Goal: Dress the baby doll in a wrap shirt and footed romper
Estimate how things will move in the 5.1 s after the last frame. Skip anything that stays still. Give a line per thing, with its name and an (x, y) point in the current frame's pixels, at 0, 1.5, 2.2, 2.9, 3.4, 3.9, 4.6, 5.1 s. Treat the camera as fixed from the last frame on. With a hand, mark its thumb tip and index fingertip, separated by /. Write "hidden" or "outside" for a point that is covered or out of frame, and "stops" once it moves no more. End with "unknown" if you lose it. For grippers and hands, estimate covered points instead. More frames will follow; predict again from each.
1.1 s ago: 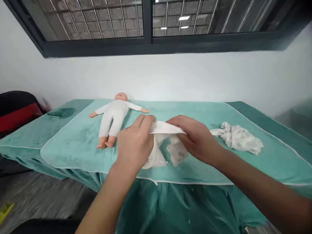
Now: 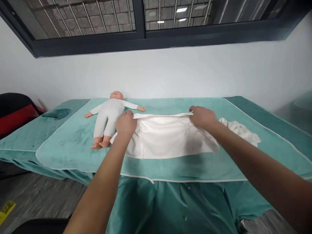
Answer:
white patterned wrap shirt: (164, 136) (161, 130) (156, 131) (154, 131) (155, 132) (159, 128) (161, 131) (158, 132)
left hand: (135, 119)/(133, 116) (152, 121)/(148, 116) (130, 123)/(132, 119) (134, 121)/(136, 118) (153, 141)/(150, 146) (149, 139)/(147, 146) stops
right hand: (194, 117)/(191, 113) (167, 122)/(169, 114) (160, 128)/(158, 121) (153, 126)/(153, 120) (153, 125)/(153, 120) (155, 153)/(149, 142) (185, 147)/(187, 150) (157, 127)/(158, 121)

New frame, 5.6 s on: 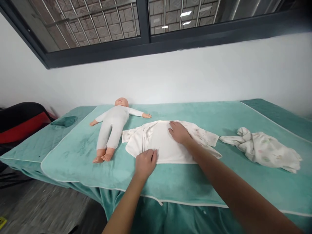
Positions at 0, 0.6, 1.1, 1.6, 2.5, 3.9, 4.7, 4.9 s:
baby doll: (116, 119) (116, 119) (112, 120) (115, 119) (170, 138) (175, 134) stops
white patterned wrap shirt: (167, 142) (160, 144) (160, 144) (160, 144) (160, 144) (194, 142) (151, 145) (153, 144)
left hand: (155, 151)/(153, 159) (131, 139)/(136, 145) (106, 126)/(108, 129) (107, 119)/(113, 120) (158, 137)/(161, 140) (150, 139)/(151, 141) (149, 137)/(150, 136) (149, 135)/(150, 134)
right hand: (170, 129)/(169, 123) (156, 144)/(153, 140) (120, 110)/(124, 110) (121, 105)/(126, 110) (170, 116)/(170, 117) (149, 126)/(148, 127) (188, 125)/(189, 131) (187, 127)/(189, 128)

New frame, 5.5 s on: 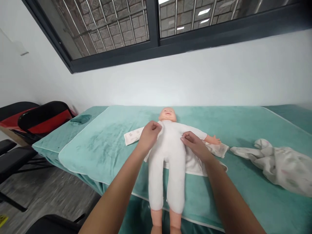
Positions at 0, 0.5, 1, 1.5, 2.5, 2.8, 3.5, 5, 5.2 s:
baby doll: (169, 141) (172, 141) (168, 131) (158, 129) (159, 127) (162, 129) (169, 135) stops
white patterned wrap shirt: (191, 155) (192, 157) (189, 158) (184, 152) (196, 143) (188, 145) (157, 143) (162, 127) (161, 128)
left hand: (162, 127)/(161, 131) (170, 127)/(173, 124) (192, 132)/(198, 127) (178, 129)/(183, 129) (180, 126)/(183, 122) (190, 128)/(192, 124) (148, 129)/(149, 130) (155, 136)/(154, 138) (155, 136)/(155, 138)
right hand: (182, 138)/(183, 139) (185, 144)/(186, 143) (184, 142)/(177, 141) (197, 148)/(196, 143) (212, 122)/(214, 126) (187, 132)/(187, 125) (177, 142)/(174, 138) (228, 150)/(228, 142) (269, 168)/(276, 159)

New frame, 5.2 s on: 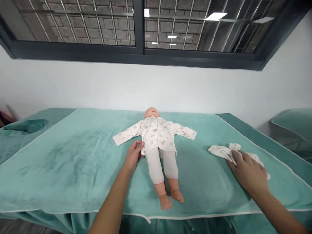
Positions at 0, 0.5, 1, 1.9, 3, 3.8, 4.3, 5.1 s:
baby doll: (158, 140) (157, 140) (157, 137) hidden (157, 133) stops
white patterned footed romper pants: (239, 155) (200, 149) (198, 162) (196, 186) (191, 210) (168, 208) (171, 215) (172, 187)
left hand: (145, 143)/(143, 146) (157, 162)/(146, 150) (156, 160)/(152, 152) (181, 129)/(169, 134) (196, 182)/(188, 164) (167, 186)/(165, 171) (172, 188)/(173, 184) (177, 157)/(173, 154)
right hand: (228, 159)/(230, 151) (204, 148)/(198, 147) (204, 146)/(192, 145) (196, 153)/(192, 131) (182, 148)/(171, 147) (172, 169)/(162, 163) (180, 190)/(181, 192) (179, 157)/(178, 156)

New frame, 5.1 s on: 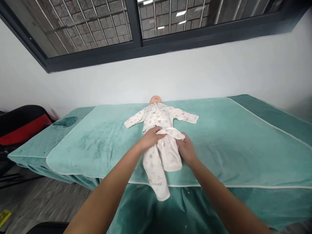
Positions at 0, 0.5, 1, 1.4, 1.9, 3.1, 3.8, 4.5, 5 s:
white patterned footed romper pants: (162, 156) (162, 155) (163, 155) (165, 151) (164, 147) (158, 146) (157, 144) (156, 144) (166, 159)
left hand: (168, 135)/(167, 134) (165, 137)/(164, 137) (162, 145)/(165, 140) (159, 134)/(163, 131) (159, 131)/(159, 128) (153, 122)/(154, 125) (154, 126)/(155, 125) (154, 129)/(155, 129) (156, 161)/(156, 159)
right hand: (174, 137)/(175, 137) (174, 135)/(173, 137) (177, 136)/(175, 134) (176, 130)/(176, 132) (176, 127)/(174, 125) (157, 123)/(155, 122) (153, 129)/(151, 129) (154, 134)/(152, 130) (157, 141)/(159, 141)

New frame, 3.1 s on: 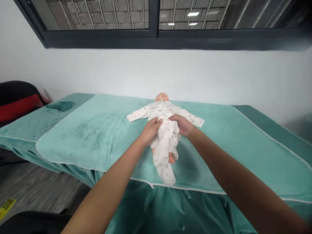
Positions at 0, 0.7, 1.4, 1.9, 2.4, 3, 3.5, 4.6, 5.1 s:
white patterned footed romper pants: (165, 144) (164, 142) (164, 142) (172, 159) (167, 162) (164, 163) (163, 158) (164, 150) (166, 149)
left hand: (164, 119)/(163, 123) (165, 123)/(163, 122) (165, 126)/(164, 126) (166, 160)/(163, 158) (159, 158)/(157, 157) (150, 162)/(149, 160) (148, 145)/(148, 146) (149, 138)/(148, 135) (153, 143)/(153, 135)
right hand: (167, 120)/(163, 119) (162, 126)/(158, 126) (162, 131)/(159, 127) (163, 139)/(164, 140) (164, 153)/(154, 147) (158, 149)/(157, 148) (158, 147)/(160, 144) (162, 135)/(162, 135) (163, 132)/(161, 131)

